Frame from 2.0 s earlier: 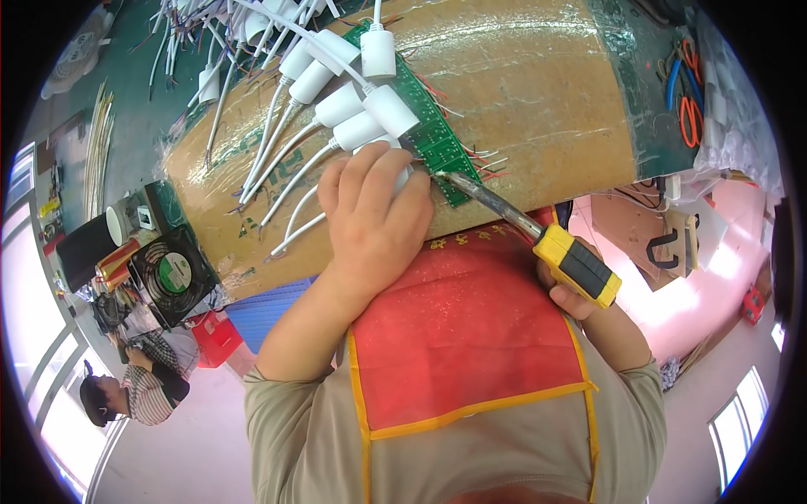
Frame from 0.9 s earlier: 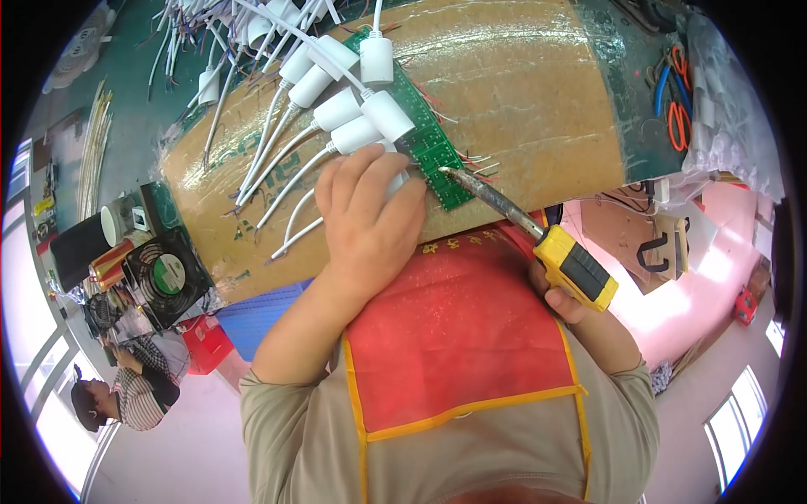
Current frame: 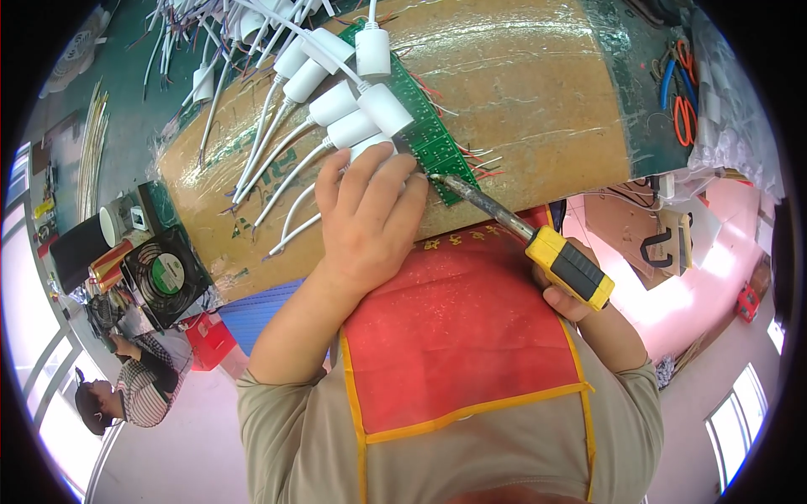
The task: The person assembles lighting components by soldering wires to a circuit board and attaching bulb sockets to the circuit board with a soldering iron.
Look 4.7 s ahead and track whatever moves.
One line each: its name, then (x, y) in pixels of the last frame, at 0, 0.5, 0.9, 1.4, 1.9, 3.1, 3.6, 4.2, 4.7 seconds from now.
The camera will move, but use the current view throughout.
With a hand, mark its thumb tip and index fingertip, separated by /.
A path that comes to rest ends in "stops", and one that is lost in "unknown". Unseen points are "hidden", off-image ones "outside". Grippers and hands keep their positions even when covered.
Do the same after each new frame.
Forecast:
yellow soldering gun: (565, 265) (576, 266) (582, 259) (589, 247) (583, 240) (572, 249) (573, 265) stops
white bulb socket with cable: hidden hidden hidden hidden hidden (184, 50) (396, 202) hidden hidden
left hand: (410, 195)/(418, 177) (413, 195)/(417, 180) (409, 191)/(418, 180) (382, 179)/(369, 148) (226, 153)/(221, 134) (249, 164)/(243, 140) (420, 205)/(421, 196) (412, 215)/(421, 199) (417, 211)/(425, 196)
right hand: (542, 293)/(537, 263) (544, 295)/(554, 291) (549, 293)/(548, 274) (559, 285)/(550, 256) (555, 278)/(549, 252) (543, 280)/(542, 265) (543, 295)/(550, 290) (544, 296)/(553, 293) (543, 297)/(554, 295)

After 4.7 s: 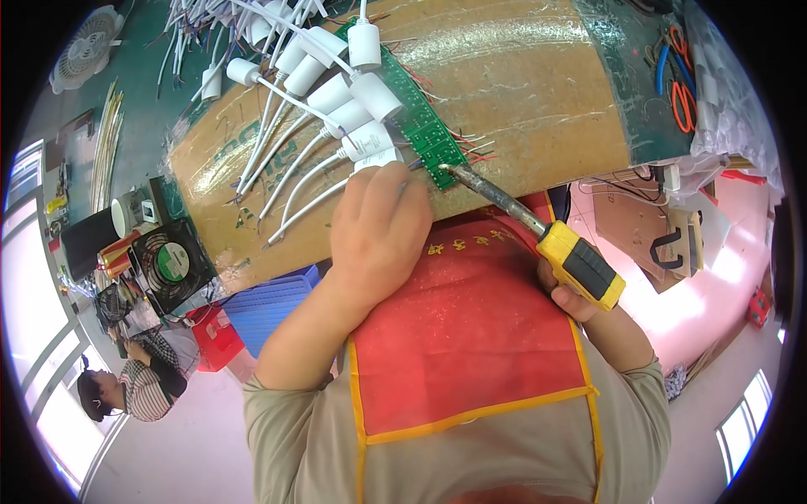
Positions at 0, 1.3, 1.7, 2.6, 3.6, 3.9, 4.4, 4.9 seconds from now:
yellow soldering gun: (576, 261) (574, 263) (575, 263) (570, 266) (584, 247) (682, 110) outside (612, 5)
left hand: (413, 199)/(419, 183) (422, 185)/(431, 175) (423, 186)/(431, 175) (424, 200)/(426, 176) (427, 192)/(433, 179) (425, 193)/(429, 180) (410, 212)/(403, 183) (316, 176)/(289, 151)
right hand: (547, 291)/(558, 289) (546, 291)/(548, 276) (550, 293)/(553, 282) (547, 294)/(542, 260) (559, 282)/(553, 264) (681, 133)/(643, 96) (611, 6)/(595, 19) (619, 58)/(622, 44)

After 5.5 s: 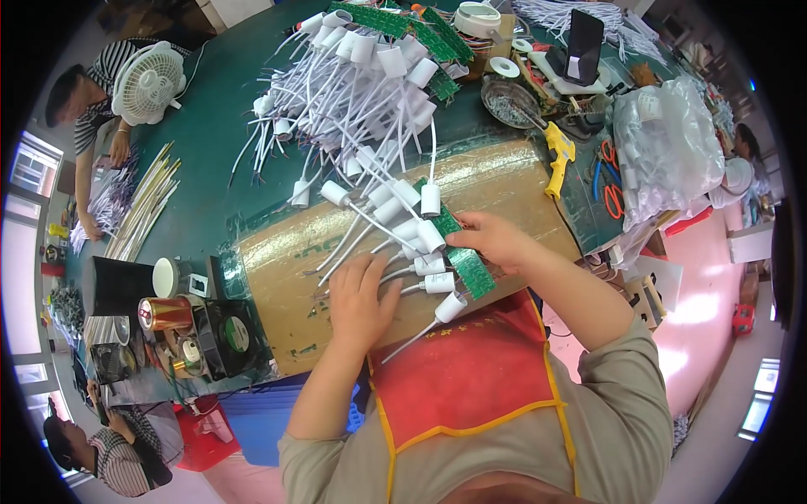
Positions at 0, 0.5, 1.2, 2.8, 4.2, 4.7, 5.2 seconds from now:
green circuit board with white sockets: (454, 239) (526, 206) outside (433, 29) stops
white bulb socket with cable: (450, 307) (543, 298) (547, 22) hidden hidden hidden hidden
white bulb socket with cable: (439, 282) (523, 277) outside hidden hidden hidden hidden
clear plastic bag of sockets: (666, 151) (666, 151) (666, 151) (676, 163) (659, 156) (662, 142) (713, 224)
left hand: (394, 283)/(384, 257) (393, 259)/(380, 223) (341, 216)/(338, 205) (286, 179)/(279, 174) (288, 180)/(283, 176) (277, 184)/(269, 180) (277, 169)/(268, 164)
right hand: (450, 236)/(442, 226) (528, 211)/(514, 180) unknown

